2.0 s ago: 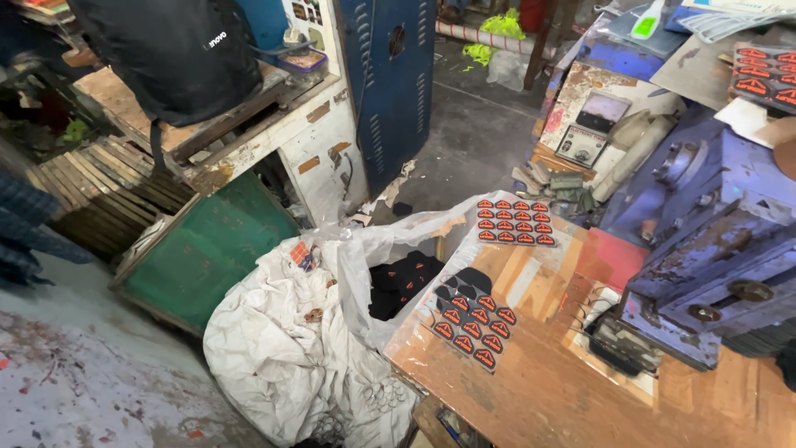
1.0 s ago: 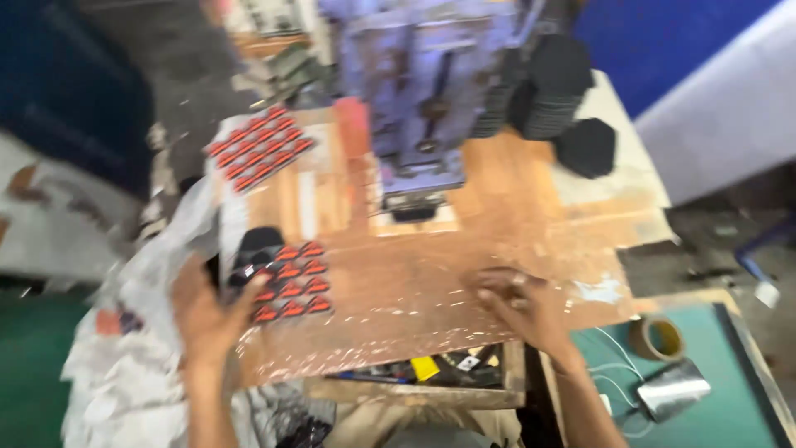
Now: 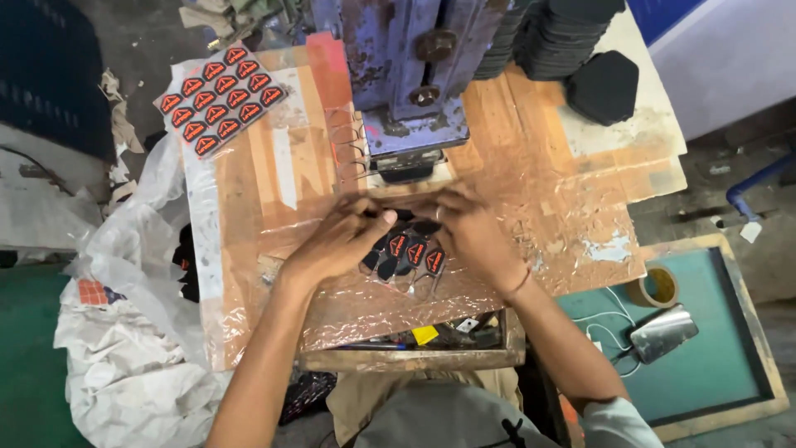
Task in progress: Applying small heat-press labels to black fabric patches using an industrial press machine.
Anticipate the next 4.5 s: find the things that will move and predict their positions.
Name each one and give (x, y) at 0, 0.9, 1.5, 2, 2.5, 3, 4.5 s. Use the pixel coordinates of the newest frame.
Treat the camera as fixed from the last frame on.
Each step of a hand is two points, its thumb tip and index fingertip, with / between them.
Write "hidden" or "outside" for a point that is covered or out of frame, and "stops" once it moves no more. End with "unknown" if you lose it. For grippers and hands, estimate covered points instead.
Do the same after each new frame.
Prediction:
clear sheet with many orange labels: (404, 253) (513, 219) (565, 221) (565, 221) (565, 221) (565, 221) (419, 163)
clear sheet with few orange labels: (354, 149) (354, 149) (402, 157) (263, 235) (238, 239) stops
black fabric patch: (396, 243) (183, 255) hidden hidden hidden hidden hidden
black fabric patch: (407, 171) (407, 171) (393, 163) (275, 252) (256, 256) stops
black fabric patch: (602, 87) (602, 87) (627, 64) (453, 226) (402, 172) stops
left hand: (388, 216)/(379, 225) (270, 241)/(242, 208) (395, 163)/(381, 133) (282, 280)/(196, 228) (396, 213)/(374, 167) (398, 215)/(387, 175) (391, 214)/(383, 180)
right hand: (437, 236)/(417, 217) (548, 211)/(556, 198) (597, 119)/(621, 83) (487, 284)/(490, 244) (416, 227)/(425, 169) (422, 223)/(423, 172) (450, 154)/(456, 153)

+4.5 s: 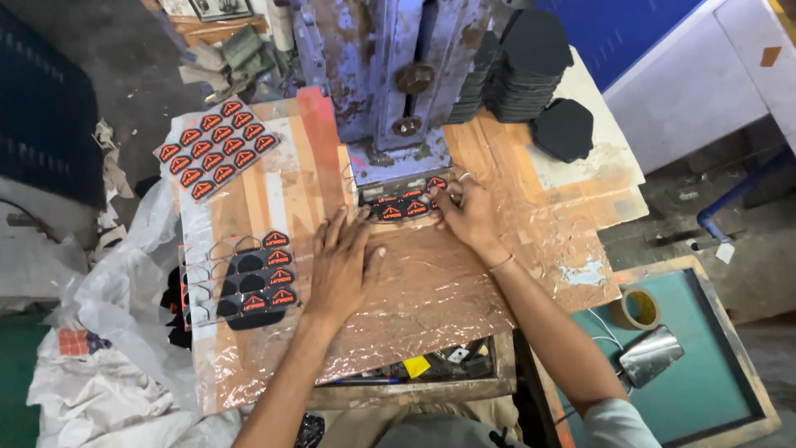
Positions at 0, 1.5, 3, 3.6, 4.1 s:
clear sheet with few orange labels: (239, 276) (197, 323) (408, 352) (490, 265) (528, 246)
black fabric patch: (255, 291) (208, 338) (376, 281) (165, 310) hidden
black fabric patch: (398, 209) (398, 209) (398, 209) (398, 209) (378, 203)
left hand: (381, 251)/(372, 219) (191, 313)/(163, 295) (392, 273)/(384, 270) (319, 253)/(285, 215) (380, 203)/(364, 173)
right hand: (433, 192)/(439, 191) (470, 282)/(469, 264) (470, 350)/(466, 346) (548, 251)/(548, 234) (565, 182)/(590, 150)

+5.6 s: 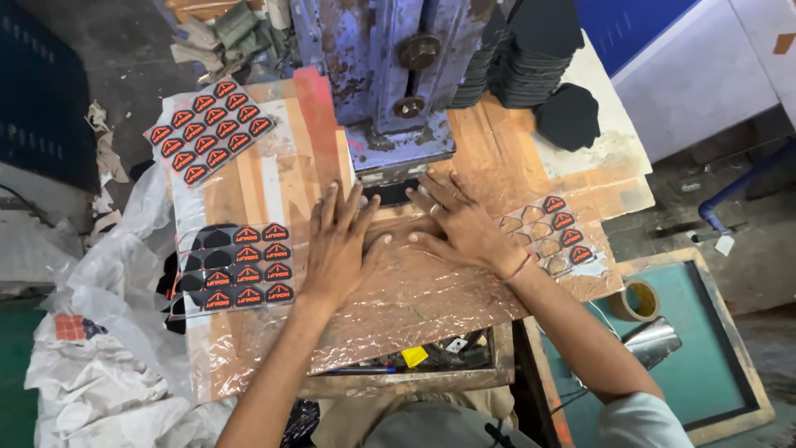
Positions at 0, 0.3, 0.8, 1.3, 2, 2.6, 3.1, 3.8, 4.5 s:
clear sheet with many orange labels: (231, 266) (231, 266) (231, 266) (231, 266) (231, 266) (231, 266) (319, 337) (403, 392) (499, 218)
clear sheet with few orange labels: (539, 240) (539, 240) (590, 261) (374, 231) (370, 228) (232, 296) stops
black fabric patch: (216, 261) (216, 261) (216, 261) (216, 261) (216, 261) (216, 261) (270, 344) (385, 263) hidden
left hand: (387, 238)/(373, 198) (391, 240)/(376, 202) (391, 246)/(376, 206) (384, 244)/(376, 204) (374, 246)/(375, 209) (318, 265)/(294, 228) (289, 359)/(263, 324) (389, 238)/(383, 260) (273, 233)/(239, 198)
right hand: (413, 239)/(412, 189) (415, 241)/(413, 193) (626, 261)/(621, 257) (420, 230)/(411, 204) (418, 223)/(413, 199) (429, 253)/(424, 235) (390, 338)/(385, 277) (445, 379)/(437, 374) (535, 225)/(540, 211)

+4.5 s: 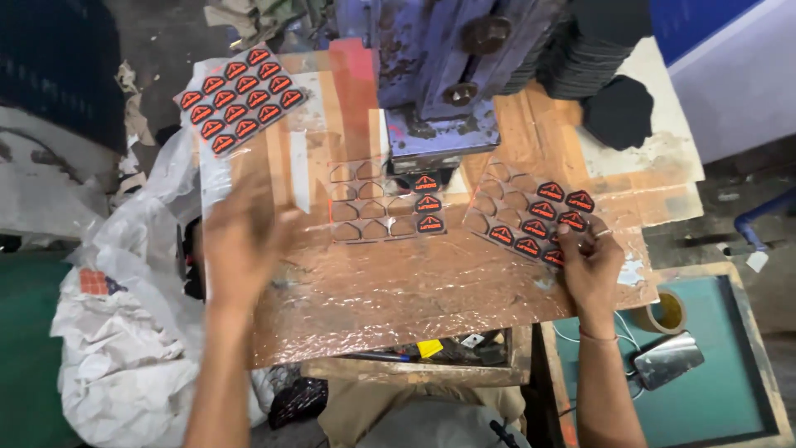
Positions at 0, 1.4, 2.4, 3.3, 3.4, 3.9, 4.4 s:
clear sheet with many orange labels: (529, 218) (573, 243) (573, 243) (428, 194) (427, 169) (438, 171) (435, 168)
black fabric patch: (617, 112) (420, 193) (421, 178) stops
left hand: (294, 212)/(263, 173) (349, 218)/(311, 167) (409, 225)/(397, 183) (402, 232)/(396, 186) (404, 229)/(396, 185) (411, 225)/(397, 177) (410, 226)/(394, 178)
right hand: (562, 227)/(569, 214) (427, 263)/(439, 205) (450, 225)/(459, 194) (476, 197)/(469, 169) (475, 166)/(468, 144) (480, 156)/(475, 137) (478, 156)/(473, 136)

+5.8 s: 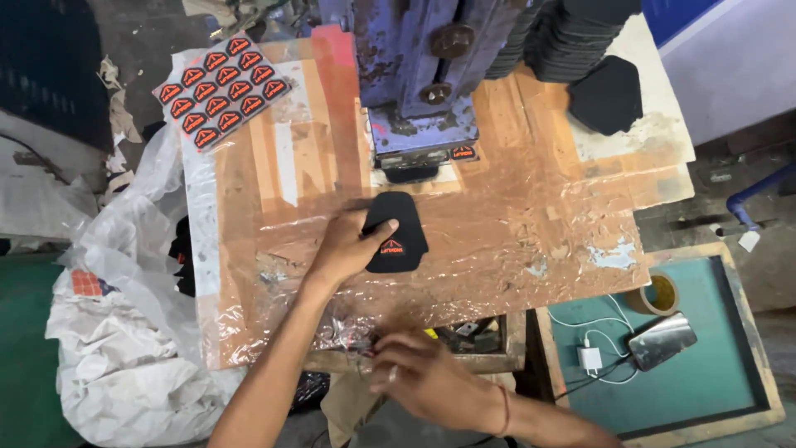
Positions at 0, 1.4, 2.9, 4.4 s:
clear sheet with many orange labels: (435, 157) (417, 157) (247, 236) (247, 236)
clear sheet with few orange labels: (361, 342) (571, 234) (571, 234) (375, 189)
black fabric patch: (410, 172) (396, 165) (235, 260) (235, 260)
black fabric patch: (606, 95) (612, 82) (406, 173) (403, 177)
left hand: (394, 224)/(390, 217) (400, 170)/(388, 133) (394, 217)/(388, 178) (387, 229)/(384, 190)
right hand: (390, 365)/(390, 357) (593, 133)/(623, 100) (416, 213)/(425, 162) (422, 201)/(418, 181)

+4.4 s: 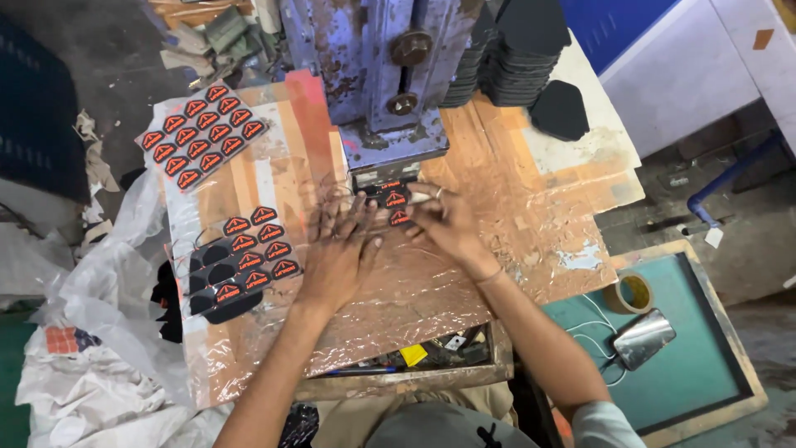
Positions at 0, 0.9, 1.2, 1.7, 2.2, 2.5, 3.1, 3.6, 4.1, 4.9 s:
clear sheet with many orange labels: (238, 259) (238, 259) (238, 259) (190, 295) (364, 263) (389, 300) (495, 221) (504, 230) (536, 229) (536, 229)
clear sheet with few orange labels: (363, 204) (356, 199) (357, 199) (354, 194) (354, 194) (354, 194) (354, 194) (357, 198) (334, 202) (242, 285)
black fabric patch: (226, 283) (226, 283) (226, 283) (171, 320) (364, 264) (366, 263) (230, 267) hidden hidden hidden
black fabric patch: (388, 194) (388, 194) (388, 194) (388, 194) (388, 194) (388, 194) (388, 194) (375, 188) (331, 162) (262, 234)
black fabric patch: (558, 109) (558, 109) (558, 109) (558, 109) (558, 109) (558, 109) (558, 109) (558, 109) (572, 103) (388, 187)
left hand: (376, 242)/(372, 205) (379, 236)/(375, 198) (378, 236)/(374, 200) (192, 324)/(167, 318) (317, 255)/(276, 220) (360, 229)/(369, 245) (267, 281)/(259, 257) (366, 189)/(319, 132) (352, 206)/(328, 153) (351, 223)/(314, 174)
right hand: (409, 214)/(405, 196) (409, 211)/(410, 191) (408, 210)/(408, 190) (443, 286)/(438, 261) (406, 251)/(395, 240) (423, 315)/(414, 305) (535, 236)/(539, 217) (546, 228)/(552, 205) (575, 138)/(582, 111) (402, 255)/(413, 198)

